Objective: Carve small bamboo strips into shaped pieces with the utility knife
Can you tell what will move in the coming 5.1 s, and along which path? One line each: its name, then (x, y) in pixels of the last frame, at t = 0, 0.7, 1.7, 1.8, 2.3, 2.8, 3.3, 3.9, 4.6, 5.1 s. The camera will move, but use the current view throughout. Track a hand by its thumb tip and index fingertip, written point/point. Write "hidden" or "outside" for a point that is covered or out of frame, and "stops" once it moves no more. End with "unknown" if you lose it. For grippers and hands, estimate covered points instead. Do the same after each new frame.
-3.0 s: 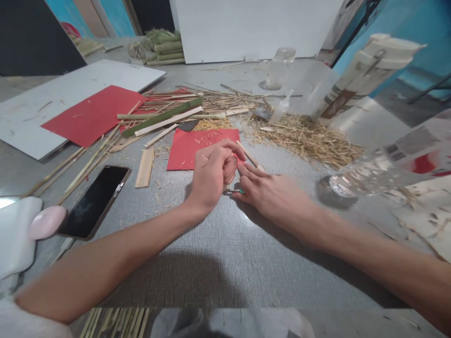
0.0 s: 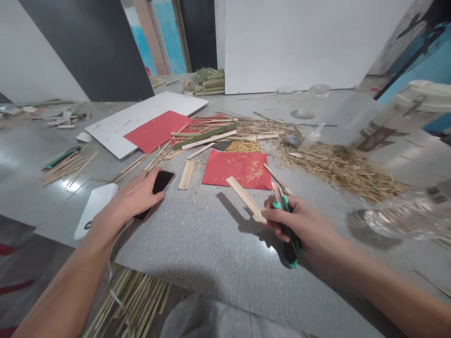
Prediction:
flat bamboo strip with pointed end: (246, 199) (259, 185) (261, 190) (261, 190) (260, 188) (255, 188) (245, 192) (244, 191) (239, 196) (247, 186)
left hand: (163, 190)/(161, 171) (268, 193)/(260, 182) (260, 212)/(270, 193) (258, 214)/(270, 192) (261, 212)/(271, 202) (272, 213)/(263, 211) (270, 212)/(261, 211) (255, 199)/(265, 199) (260, 218)/(265, 198) (257, 190)/(257, 201)
right hand: (258, 211)/(267, 218) (262, 200)/(271, 211) (266, 213)/(268, 216) (265, 213)/(268, 216) (265, 209)/(268, 215) (262, 214)/(266, 217) (263, 214)/(265, 215) (261, 212)/(267, 217) (258, 206)/(267, 217) (257, 206)/(263, 218)

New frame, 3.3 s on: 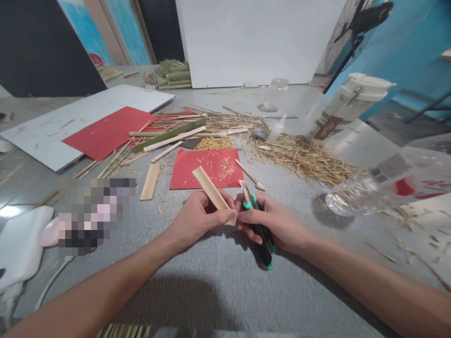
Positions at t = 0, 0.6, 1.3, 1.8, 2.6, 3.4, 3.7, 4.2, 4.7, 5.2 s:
green and black utility knife: (256, 226) (256, 226) (254, 225) (254, 225) (272, 180) (248, 198) (253, 193) (281, 163) (247, 197) (272, 173)
flat bamboo strip with pointed end: (214, 195) (214, 194) (208, 200) (216, 187) (224, 181) (230, 182) (231, 179) (232, 184) stops
left hand: (241, 214)/(233, 213) (225, 201)/(236, 199) (233, 221)/(237, 197) (226, 191)/(228, 202) (231, 195)/(234, 197) (235, 200)/(236, 214) (237, 195)/(237, 208) (239, 199)/(241, 209) (231, 197)/(227, 210) (232, 202)/(236, 212)
right hand: (235, 217)/(238, 217) (232, 215)/(240, 219) (228, 210)/(240, 218) (227, 209)/(236, 220) (249, 184)/(261, 192) (239, 204)/(243, 199) (242, 200)/(248, 190) (273, 161)/(270, 160) (241, 203)/(240, 197) (264, 175)/(259, 167)

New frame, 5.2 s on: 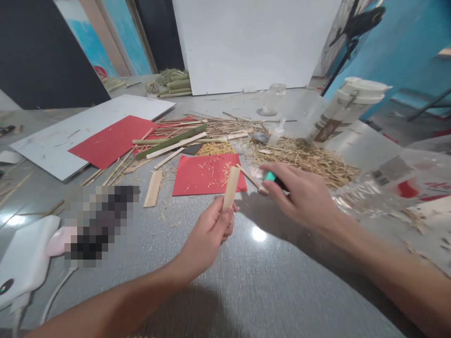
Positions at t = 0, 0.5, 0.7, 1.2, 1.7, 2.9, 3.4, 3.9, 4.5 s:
green and black utility knife: (273, 178) (254, 200) (310, 139) (254, 203) (289, 155) (286, 184) (270, 182) (247, 254) (240, 256)
flat bamboo strip with pointed end: (230, 191) (232, 190) (258, 217) (232, 189) (267, 230) (214, 252) (244, 277) (216, 253) (210, 249)
left hand: (234, 208)/(238, 218) (235, 208)/(234, 224) (251, 232)/(246, 249) (239, 212)/(237, 226) (264, 254)/(252, 268) (226, 293)/(230, 298) (250, 327)/outside (226, 286)/(229, 301) (217, 282)/(222, 294)
right hand: (265, 181)/(259, 172) (244, 209)/(247, 197) (290, 150)/(289, 155) (246, 210)/(248, 203) (281, 159)/(288, 167) (275, 189)/(287, 193) (271, 199)/(280, 204) (236, 302)/(255, 255) (231, 288)/(249, 257)

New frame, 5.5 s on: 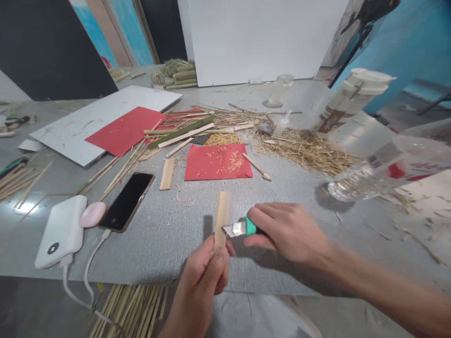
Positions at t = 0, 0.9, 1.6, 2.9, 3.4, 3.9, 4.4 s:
green and black utility knife: (251, 226) (258, 228) (260, 196) (257, 222) (264, 193) (276, 172) (269, 198)
flat bamboo strip with pointed end: (222, 222) (224, 226) (224, 218) (229, 218) (229, 221) (234, 224) (238, 227)
left hand: (225, 244)/(232, 261) (229, 246)/(235, 263) (227, 242)/(234, 262) (231, 238)/(239, 255) (234, 241)/(239, 265) unknown
right hand: (244, 245)/(259, 231) (248, 247)/(264, 233) (248, 211)/(268, 195) (247, 239)/(264, 226) (250, 210)/(270, 197) (266, 171)/(288, 186) (239, 210)/(248, 221)

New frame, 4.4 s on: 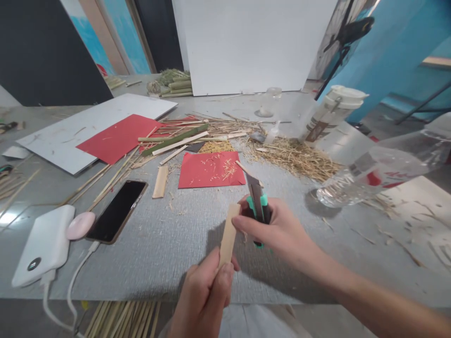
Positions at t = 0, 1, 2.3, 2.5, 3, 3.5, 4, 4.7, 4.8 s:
green and black utility knife: (259, 206) (245, 234) (243, 187) (242, 193) (238, 196) (237, 197) (237, 199) (235, 200) (234, 202)
flat bamboo strip with pointed end: (229, 236) (206, 224) (229, 196) (229, 198) (228, 202) stops
left hand: (231, 257)/(238, 275) (212, 227)/(212, 224) (234, 185)/(227, 193) (234, 185)/(228, 193) (233, 189)/(226, 196) (233, 189)/(224, 196) (233, 192)/(225, 199) (233, 191)/(223, 198) (231, 190)/(221, 197)
right hand: (230, 218)/(239, 229) (225, 258)/(228, 269) (242, 196)/(247, 194) (242, 195)/(247, 194) (239, 198)/(244, 197) (239, 199)/(245, 198) (238, 201)/(244, 200) (236, 203)/(243, 200) (235, 203)/(242, 201)

